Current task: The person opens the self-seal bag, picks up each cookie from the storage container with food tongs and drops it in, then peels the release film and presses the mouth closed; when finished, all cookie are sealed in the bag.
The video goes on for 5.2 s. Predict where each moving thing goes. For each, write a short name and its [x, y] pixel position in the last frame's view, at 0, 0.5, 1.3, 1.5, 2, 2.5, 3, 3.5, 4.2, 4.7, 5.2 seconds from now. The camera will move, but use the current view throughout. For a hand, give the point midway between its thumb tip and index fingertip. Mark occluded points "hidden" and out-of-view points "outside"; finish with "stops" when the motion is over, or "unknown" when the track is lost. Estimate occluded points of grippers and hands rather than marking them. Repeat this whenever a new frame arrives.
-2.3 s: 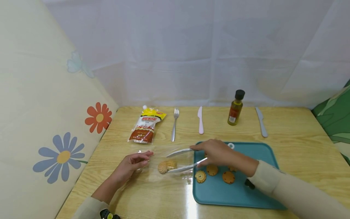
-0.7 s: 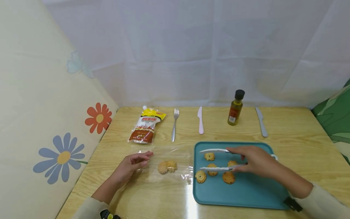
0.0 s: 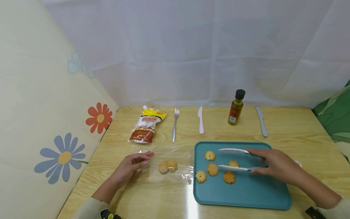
white food tongs: [250, 161] [259, 164] [264, 168] [264, 168] [264, 169] [264, 169] [265, 168] [262, 167] [252, 163] [239, 160] [226, 157]
ridged golden cookie: [234, 165] [234, 165] [234, 165] [234, 165] [234, 165] [235, 166] [234, 166] [232, 164] [223, 162] [211, 161] [199, 160]
right hand: [235, 160] [243, 163] [248, 168] [248, 168] [248, 168] [248, 168] [248, 168] [245, 166] [236, 162] [225, 159] [212, 156]

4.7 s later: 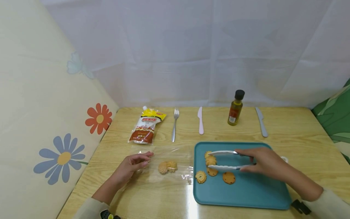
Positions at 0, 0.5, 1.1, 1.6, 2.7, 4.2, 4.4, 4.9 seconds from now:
white food tongs: [239, 160] [226, 157] [210, 155] [199, 156] [197, 156] [224, 162] [231, 164] [245, 168]
ridged golden cookie: [211, 161] [199, 161] [185, 160] [173, 162] [170, 164] stops
right hand: [225, 159] [212, 157] [197, 155] [184, 156] [183, 157] [211, 161] [216, 162] [230, 167]

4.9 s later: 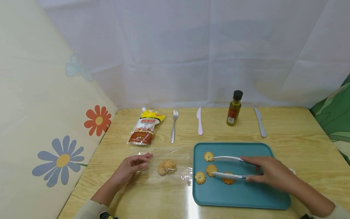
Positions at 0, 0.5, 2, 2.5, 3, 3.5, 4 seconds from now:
white food tongs: [244, 168] [254, 174] [258, 175] [256, 174] [252, 169] [242, 163] [230, 159]
brown chocolate chip cookie: [228, 179] [228, 179] [228, 175] [227, 173] [223, 168] [214, 164] [204, 162]
right hand: [229, 167] [238, 173] [241, 175] [240, 173] [235, 168] [227, 163] [216, 158]

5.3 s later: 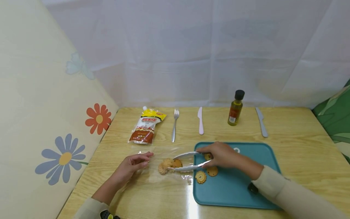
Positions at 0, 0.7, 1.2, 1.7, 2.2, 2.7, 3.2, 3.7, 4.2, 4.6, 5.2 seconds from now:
white food tongs: [200, 159] [204, 158] [211, 157] [221, 155] [230, 153] [233, 154] [233, 154] [233, 154] [233, 153] [233, 153] [226, 152]
right hand: [187, 159] [190, 157] [197, 156] [207, 154] [215, 152] [218, 152] [218, 152] [218, 152] [218, 152] [218, 152] [211, 151]

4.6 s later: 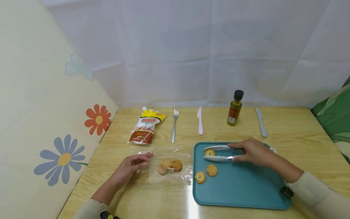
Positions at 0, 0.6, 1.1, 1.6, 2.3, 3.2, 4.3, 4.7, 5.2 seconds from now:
white food tongs: [232, 153] [225, 152] [215, 153] [203, 155] [196, 155] [198, 156] [219, 160] [227, 164] [236, 168]
scalloped yellow cookie: [210, 153] [203, 154] [193, 156] [182, 160] [175, 160] stops
right hand: [217, 152] [211, 151] [200, 153] [189, 156] [182, 155] [185, 155] [205, 158] [213, 162] [220, 167]

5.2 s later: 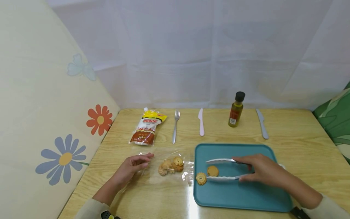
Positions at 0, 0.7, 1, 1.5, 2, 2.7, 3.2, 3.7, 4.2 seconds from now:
white food tongs: [237, 169] [240, 168] [240, 169] [237, 165] [228, 161] [206, 157] [197, 158] [197, 158] [201, 157]
flat round golden cookie: [213, 172] [213, 171] [213, 171] [212, 168] [203, 164] [182, 162] [174, 162] stops
right hand: [222, 168] [224, 168] [223, 168] [222, 164] [214, 159] [193, 157] [183, 158] [183, 158] [188, 158]

